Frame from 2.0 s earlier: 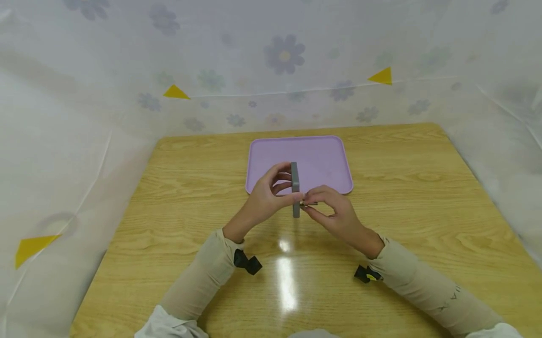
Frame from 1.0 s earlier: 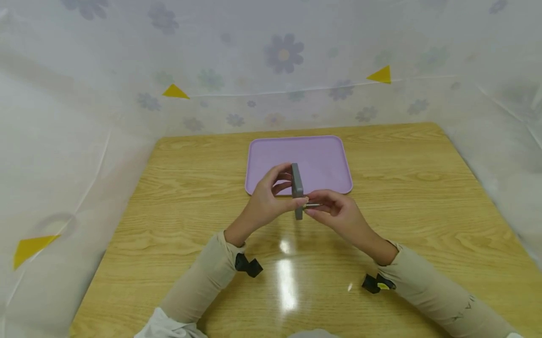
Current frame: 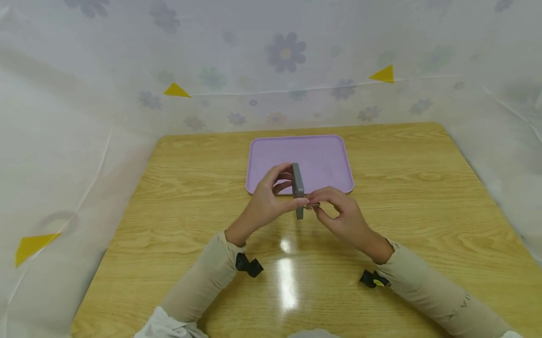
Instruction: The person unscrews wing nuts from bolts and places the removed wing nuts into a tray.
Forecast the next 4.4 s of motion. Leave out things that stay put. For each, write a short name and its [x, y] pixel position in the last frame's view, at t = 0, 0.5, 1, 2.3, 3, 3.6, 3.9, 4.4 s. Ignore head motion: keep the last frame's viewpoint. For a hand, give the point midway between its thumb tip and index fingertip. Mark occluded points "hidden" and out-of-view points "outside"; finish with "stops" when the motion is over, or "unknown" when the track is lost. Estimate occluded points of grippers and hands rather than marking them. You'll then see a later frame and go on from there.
right hand: [315, 206] [315, 201] [312, 204] [317, 196] [309, 201] [310, 206] [312, 209] [318, 194]

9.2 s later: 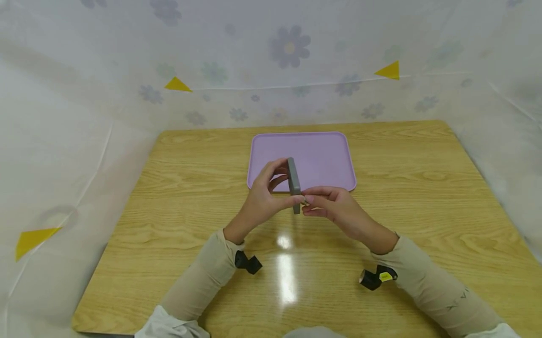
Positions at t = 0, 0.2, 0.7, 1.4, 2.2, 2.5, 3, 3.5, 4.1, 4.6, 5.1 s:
right hand: [308, 196] [307, 196] [308, 196] [312, 195] [309, 196] [308, 197] [310, 200] [320, 196] [308, 197] stops

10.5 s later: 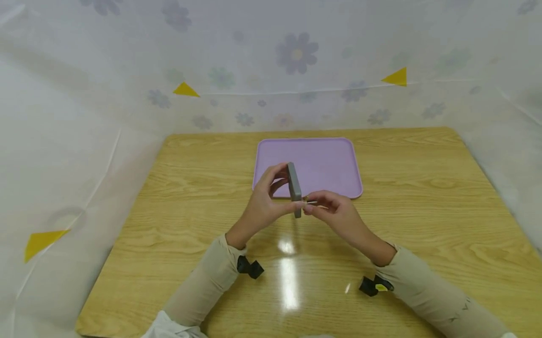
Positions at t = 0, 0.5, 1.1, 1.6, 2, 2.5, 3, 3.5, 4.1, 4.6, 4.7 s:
right hand: [309, 204] [312, 209] [323, 199] [313, 204] [313, 206] [315, 207] [327, 198] [317, 204] [316, 207] [322, 204] [326, 198]

